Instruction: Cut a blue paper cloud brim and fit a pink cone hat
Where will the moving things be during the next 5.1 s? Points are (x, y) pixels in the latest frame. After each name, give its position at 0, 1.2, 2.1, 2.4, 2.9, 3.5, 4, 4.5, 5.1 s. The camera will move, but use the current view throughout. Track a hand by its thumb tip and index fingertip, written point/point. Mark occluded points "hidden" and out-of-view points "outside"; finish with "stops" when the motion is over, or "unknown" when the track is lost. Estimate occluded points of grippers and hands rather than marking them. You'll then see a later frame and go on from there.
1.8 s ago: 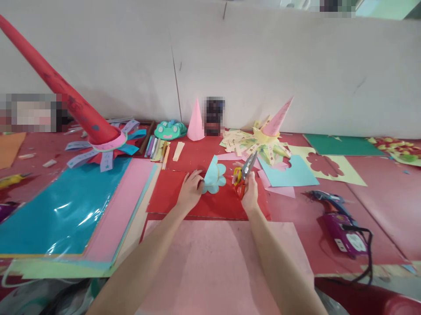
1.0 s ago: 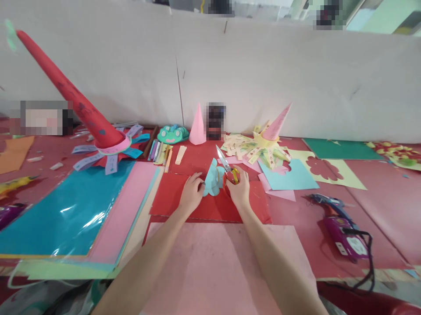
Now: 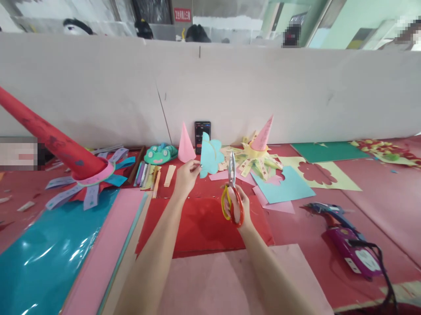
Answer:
light blue paper cloud: (210, 156) (203, 153) (206, 172) (217, 173) (221, 180) (218, 179) (215, 179) (215, 164) (217, 165)
left hand: (201, 166)/(201, 166) (206, 168)/(203, 164) (208, 168)/(209, 161) (208, 168)/(207, 154) (213, 169)/(208, 158) (212, 173)/(209, 163) (210, 173)/(207, 175) (211, 167)/(207, 169) (208, 166)/(207, 169)

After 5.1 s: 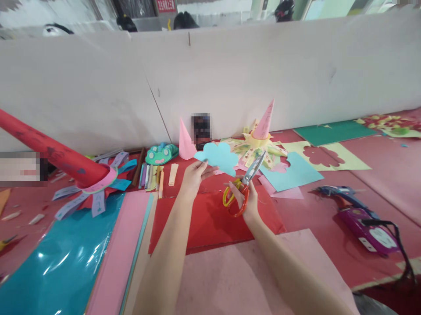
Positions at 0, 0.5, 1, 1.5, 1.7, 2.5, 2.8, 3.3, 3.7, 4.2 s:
light blue paper cloud: (219, 157) (221, 156) (232, 168) (233, 169) (233, 169) (234, 169) (233, 169) (235, 164) (240, 165) (226, 159)
scissors with red and yellow handles: (244, 182) (244, 181) (253, 180) (255, 180) (256, 180) (253, 180) (252, 180) (238, 184) (237, 185) (242, 180)
left hand: (210, 159)/(209, 163) (211, 160)/(213, 152) (222, 172)/(216, 153) (224, 181)/(227, 177) (223, 180)/(227, 177) (223, 180)/(229, 177) (224, 177)/(229, 177) (228, 171)/(233, 172) (243, 197)/(244, 186) (218, 165)/(224, 168)
right hand: (230, 183)/(237, 180) (230, 182)/(237, 179) (240, 179)/(244, 177) (241, 180)/(247, 177) (243, 179)/(248, 176) (241, 180)/(245, 176) (239, 181)/(242, 180) (231, 189)/(229, 190) (227, 193)/(226, 183) (233, 183)/(235, 171)

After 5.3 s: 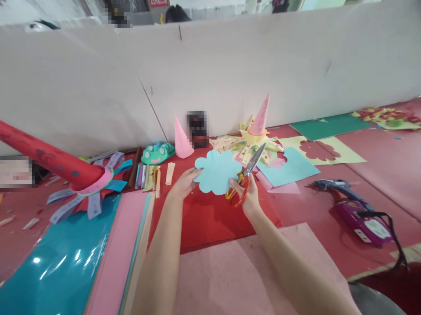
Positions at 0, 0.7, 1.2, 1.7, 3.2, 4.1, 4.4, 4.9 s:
light blue paper cloud: (217, 172) (214, 176) (212, 185) (198, 159) (223, 176) (227, 182) stops
scissors with red and yellow handles: (244, 175) (242, 176) (240, 176) (231, 177) (228, 191) hidden hidden hidden
left hand: (206, 170)/(208, 169) (202, 170)/(202, 171) (205, 175)/(206, 172) (189, 157)/(188, 153) (208, 164)/(203, 170) (216, 183)/(216, 180) (219, 188)/(219, 187) (214, 178)/(213, 179)
right hand: (230, 179)/(238, 173) (229, 180)/(234, 174) (228, 181)/(231, 176) (230, 186)/(232, 172) (240, 173)/(246, 184) (234, 176)/(234, 179) (232, 178)/(232, 183) (240, 174)/(238, 176)

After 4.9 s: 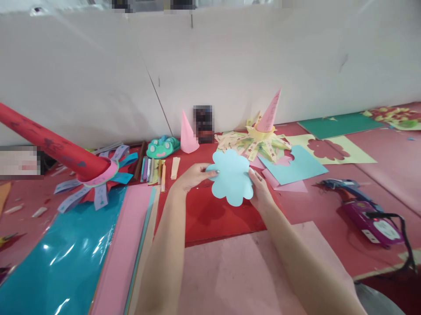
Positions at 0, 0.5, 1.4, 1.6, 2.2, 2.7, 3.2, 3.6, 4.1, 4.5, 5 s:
light blue paper cloud: (231, 177) (232, 177) (229, 179) (223, 182) (229, 185) (227, 180) (228, 183) (228, 181) (228, 176) (226, 183) (226, 175)
left hand: (221, 173)/(220, 174) (222, 183)/(222, 183) (215, 161)/(223, 170) (202, 164)/(215, 169) (215, 178)/(219, 183) (213, 180)/(218, 183) (215, 179)/(218, 186) (206, 177)/(211, 183) (201, 175)/(213, 176) (206, 176)/(212, 178) (215, 179)/(217, 179)
right hand: (248, 169)/(245, 172) (251, 166)/(245, 172) (245, 168)/(248, 178) (239, 169)/(246, 179) (244, 170)/(248, 182) (245, 170)/(246, 180) (241, 173)/(247, 183) (241, 173)/(245, 182) (242, 172)/(249, 182) (237, 178)/(241, 184) (242, 173)/(240, 177)

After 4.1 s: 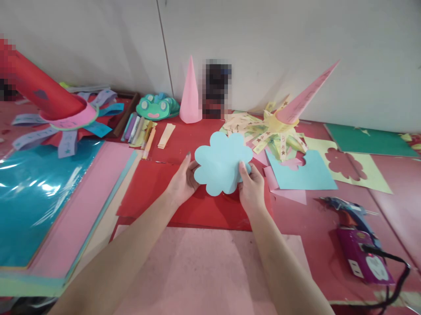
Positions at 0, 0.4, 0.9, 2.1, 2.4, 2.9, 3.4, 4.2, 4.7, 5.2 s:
light blue paper cloud: (222, 163) (217, 170) (220, 161) (217, 164) (216, 166) (218, 167) (217, 165) (216, 159) (216, 176) (213, 161)
left hand: (191, 152)/(204, 158) (197, 156)/(203, 159) (205, 162)/(208, 162) (198, 156)/(203, 160) (196, 155)/(203, 158) (197, 156)/(202, 158) (181, 150)/(199, 154) (197, 158)/(200, 156) (198, 157)/(207, 161) (195, 155)/(204, 157)
right hand: (241, 162)/(244, 175) (232, 167)/(234, 176) (241, 164)/(236, 167) (240, 164)/(239, 169) (238, 166)/(238, 171) (238, 166)/(239, 171) (238, 165)/(240, 172) (237, 165)/(237, 165) (234, 167)/(235, 162) (227, 168)/(226, 173)

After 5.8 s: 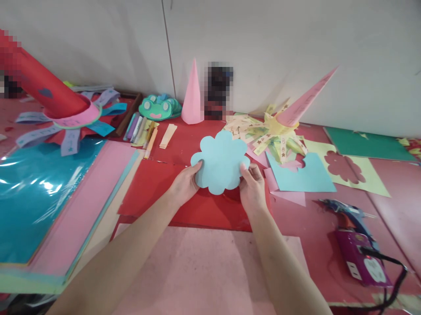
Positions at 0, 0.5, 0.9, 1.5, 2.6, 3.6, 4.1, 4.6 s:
light blue paper cloud: (220, 163) (223, 165) (217, 155) (217, 153) (215, 162) (222, 161) stops
left hand: (203, 160)/(209, 162) (207, 163)/(210, 166) (203, 158)/(206, 161) (205, 161)/(209, 160) (199, 158)/(202, 156) (204, 161)/(206, 159) (204, 163)/(205, 161) (209, 169)/(207, 164)
right hand: (242, 164)/(245, 173) (251, 161)/(244, 168) (234, 167)/(230, 166) (231, 169)/(236, 164) (239, 166)/(246, 159) (243, 164)/(248, 174) (244, 164)/(243, 168) (243, 164)/(243, 169)

